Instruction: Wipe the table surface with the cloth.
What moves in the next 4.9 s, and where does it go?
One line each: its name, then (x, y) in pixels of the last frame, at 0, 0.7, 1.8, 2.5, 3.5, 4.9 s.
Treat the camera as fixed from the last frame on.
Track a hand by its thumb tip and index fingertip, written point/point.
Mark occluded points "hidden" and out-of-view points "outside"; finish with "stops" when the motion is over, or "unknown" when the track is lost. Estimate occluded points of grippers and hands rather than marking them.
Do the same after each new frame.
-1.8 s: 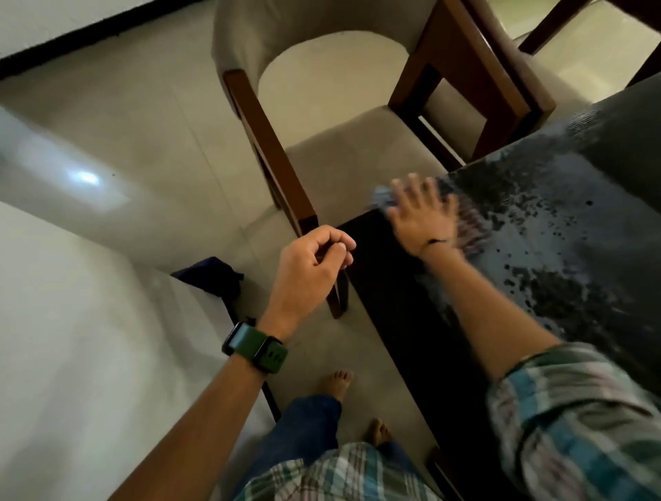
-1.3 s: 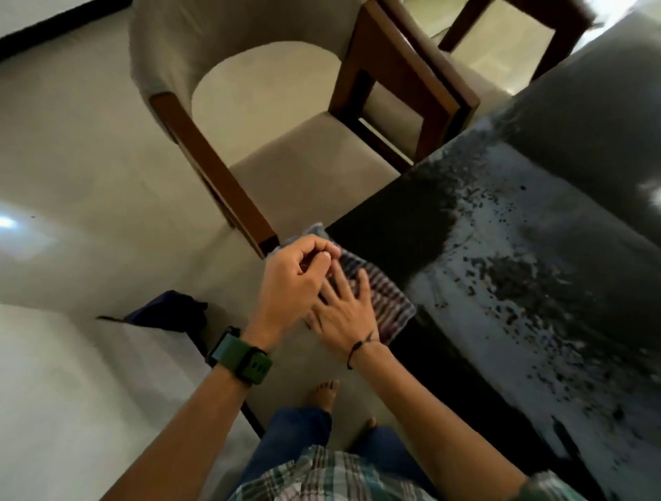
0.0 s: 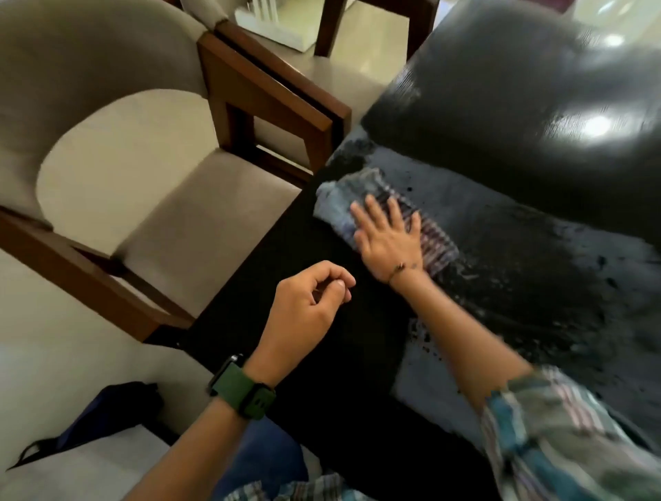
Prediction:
blue and purple checkered cloth: (385, 223) (361, 242) (381, 142) (346, 245) (481, 201) (367, 345)
left hand: (342, 279)/(357, 284) (324, 244)/(338, 247) (329, 182)/(343, 182) (331, 178)/(343, 176) (401, 206)/(410, 198) (461, 216)/(476, 208)
right hand: (358, 230)/(356, 202) (337, 253)/(330, 224) (350, 145)/(347, 124) (316, 249)/(314, 234) (458, 183)/(477, 166) (327, 339)/(343, 302)

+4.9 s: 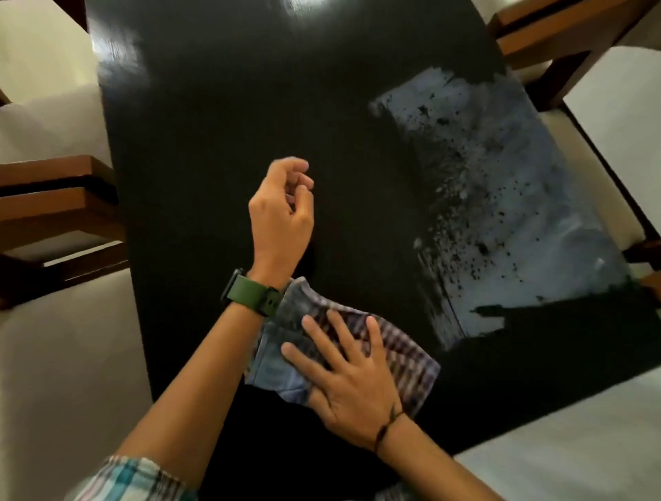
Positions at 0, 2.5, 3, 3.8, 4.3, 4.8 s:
blue and purple checkered cloth: (341, 355) (469, 204) (611, 303) (500, 79) (550, 184) (486, 112)
left hand: (301, 183)/(306, 165) (513, 279)/(537, 259) (548, 236)/(585, 210) (541, 134)/(554, 114) (533, 121)/(545, 102) (514, 144)/(516, 127)
right hand: (307, 391)/(286, 346) (440, 220)/(431, 186) (566, 296)/(563, 268) (489, 81)/(487, 55) (527, 194)/(510, 170) (462, 127)/(450, 97)

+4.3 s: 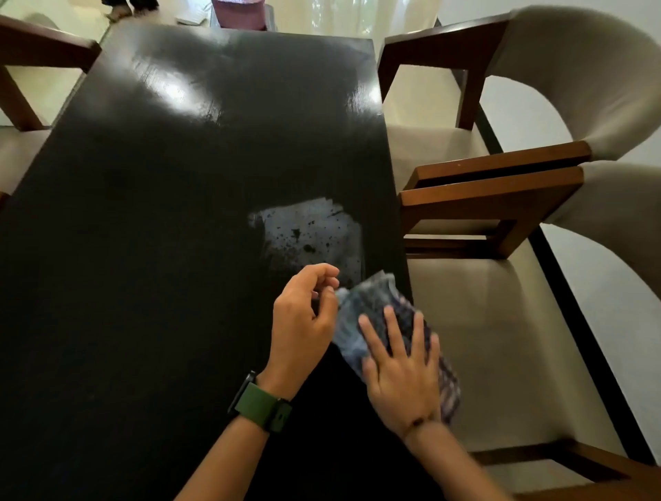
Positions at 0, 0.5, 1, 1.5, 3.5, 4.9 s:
blue and purple checkered cloth: (393, 349) (354, 257) (311, 271) (293, 268) (129, 204) hidden
left hand: (331, 288)/(340, 273) (293, 306)/(304, 289) (268, 298)/(280, 279) (256, 266)/(270, 249) (31, 312)/(60, 292) outside
right hand: (362, 352)/(363, 320) (326, 263)/(326, 233) (284, 290)/(277, 258) (265, 298)/(258, 263) (93, 209)/(91, 183) unknown

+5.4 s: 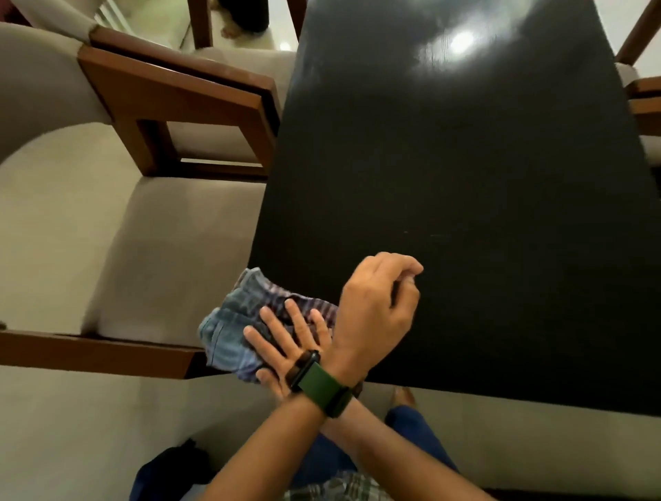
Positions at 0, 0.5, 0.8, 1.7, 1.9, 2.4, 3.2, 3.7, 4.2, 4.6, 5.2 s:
blue and purple checkered cloth: hidden (645, 339) outside (352, 229) (423, 151) (346, 214) (379, 55) (319, 96) (616, 116) (570, 123) (423, 182)
left hand: (414, 274)/(423, 265) (427, 270)/(438, 263) (467, 277)/(483, 268) (418, 232)/(407, 216) (439, 229)/(451, 218) (406, 173)/(406, 166) (341, 140)/(352, 122) (379, 59)/(380, 46) (432, 37)/(438, 29) (441, 60)/(450, 50) (416, 67)/(427, 56)

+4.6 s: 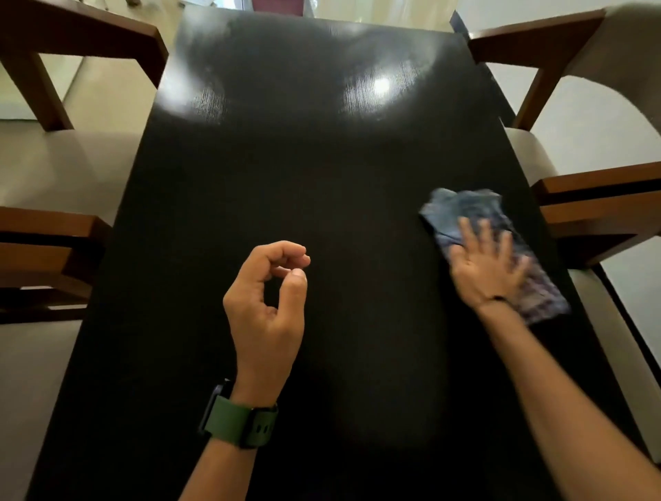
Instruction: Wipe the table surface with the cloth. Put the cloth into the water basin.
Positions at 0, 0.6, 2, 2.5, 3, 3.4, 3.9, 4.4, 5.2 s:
blue and purple checkered cloth: (492, 256) (317, 378) (213, 136) (371, 207) (392, 372) (453, 499) outside outside outside
left hand: (296, 262)/(307, 246) (243, 300)/(258, 285) (284, 222)/(293, 210) (298, 224)/(310, 213) (326, 318)/(341, 316) (382, 391)/(400, 388) outside outside outside
right hand: (457, 244)/(469, 216) (262, 418)/(252, 368) (178, 153)/(171, 132) (336, 219)/(334, 189) (342, 392)/(328, 360) (510, 484)/(473, 453) outside outside outside

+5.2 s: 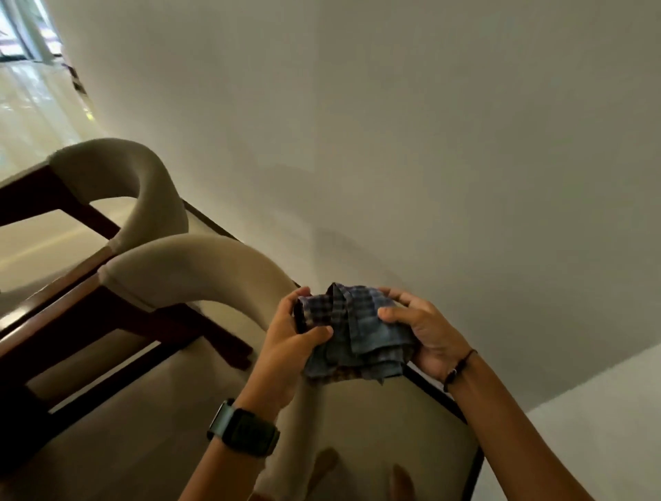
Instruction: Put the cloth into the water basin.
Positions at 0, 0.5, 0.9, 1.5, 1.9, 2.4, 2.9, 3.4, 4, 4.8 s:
blue and purple checkered cloth: (353, 333) (339, 203) (260, 164) (162, 94) (101, 92) (14, 102) outside outside outside outside
left hand: (333, 326)/(316, 288) (329, 202)/(318, 188) (250, 165)/(241, 155) (155, 92)/(141, 82) (91, 89)/(79, 82) (3, 100)/outside outside outside outside outside
right hand: (373, 314)/(370, 293) (344, 189)/(339, 177) (260, 154)/(254, 143) (159, 86)/(142, 90) (99, 88)/(87, 84) (10, 97)/outside outside outside outside outside

